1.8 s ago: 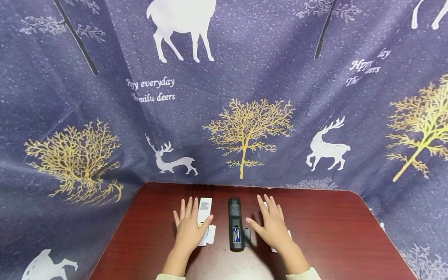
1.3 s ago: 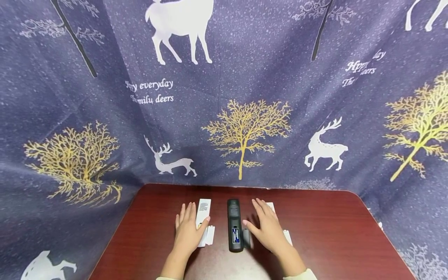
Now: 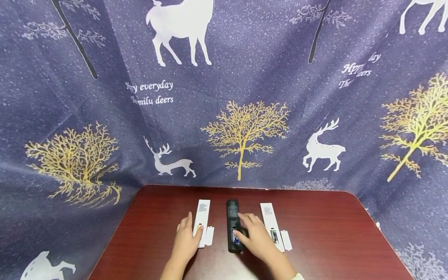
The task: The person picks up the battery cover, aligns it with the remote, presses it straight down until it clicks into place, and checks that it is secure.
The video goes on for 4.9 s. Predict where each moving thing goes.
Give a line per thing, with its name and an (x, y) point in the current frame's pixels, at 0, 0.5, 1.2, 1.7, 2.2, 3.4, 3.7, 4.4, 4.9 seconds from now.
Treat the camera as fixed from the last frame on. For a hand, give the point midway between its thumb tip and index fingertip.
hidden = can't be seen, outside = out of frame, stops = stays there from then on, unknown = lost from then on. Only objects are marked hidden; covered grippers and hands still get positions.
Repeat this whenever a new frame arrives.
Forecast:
left hand: (194, 221) (194, 222) (195, 225) (197, 228) (198, 230) (198, 231) (198, 232) (199, 232) (195, 229)
right hand: (236, 223) (231, 227) (224, 231) (219, 236) (214, 238) (208, 236) stops

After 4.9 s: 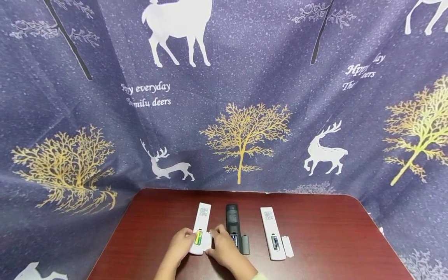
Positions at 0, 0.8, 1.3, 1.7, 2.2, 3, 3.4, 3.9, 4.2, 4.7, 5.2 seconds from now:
white remote control: (201, 227) (201, 227) (200, 226) (200, 226) (200, 226) (200, 222) (205, 224) (213, 225) (217, 225) (221, 225) (223, 225)
white battery cover: (206, 241) (208, 241) (209, 240) (208, 241) (208, 241) (215, 232) (219, 228) (225, 229) stops
left hand: (193, 235) (194, 235) (194, 235) (194, 235) (194, 234) (194, 231) (199, 233) (208, 235) (212, 234) (216, 233) (220, 233)
right hand: (206, 244) (207, 244) (207, 244) (207, 245) (207, 243) (215, 231) (219, 227) (224, 226) (227, 225) (228, 223) (226, 227)

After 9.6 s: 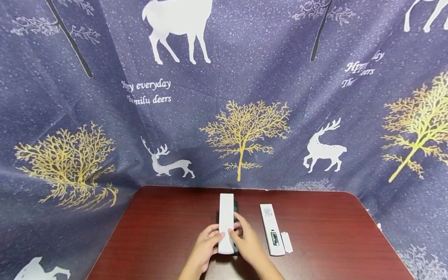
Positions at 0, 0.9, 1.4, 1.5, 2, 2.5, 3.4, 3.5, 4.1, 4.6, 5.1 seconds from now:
white remote control: (226, 223) (227, 224) (227, 225) (227, 225) (226, 224) (223, 224) (216, 225) (215, 225) (209, 225) (206, 227) (204, 227)
white battery cover: (226, 235) (227, 236) (227, 236) (227, 236) (226, 236) (223, 236) (216, 237) (215, 237) (209, 237) (206, 238) (204, 239)
left hand: (222, 231) (223, 232) (225, 233) (224, 233) (223, 233) (220, 232) (212, 232) (211, 232) (206, 232) (202, 232) (201, 233)
right hand: (230, 222) (230, 223) (230, 223) (230, 224) (230, 224) (228, 226) (220, 232) (219, 232) (213, 235) (209, 237) (207, 239)

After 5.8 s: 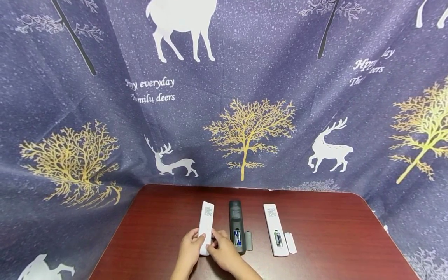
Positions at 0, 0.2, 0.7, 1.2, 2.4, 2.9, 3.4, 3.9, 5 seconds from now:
left hand: (202, 233) (202, 233) (199, 234) (197, 235) (196, 233) (195, 231) (200, 229) (206, 228) (218, 233)
right hand: (208, 239) (208, 240) (206, 240) (204, 240) (205, 237) (205, 236) (211, 234) (217, 231) (233, 228)

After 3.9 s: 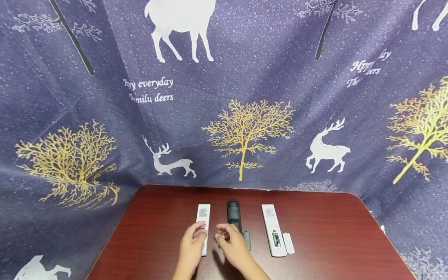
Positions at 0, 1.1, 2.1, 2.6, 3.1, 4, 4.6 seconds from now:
left hand: (204, 228) (216, 233) (221, 238) (224, 239) (229, 239) stops
right hand: (215, 232) (231, 228) (246, 232) (246, 235) stops

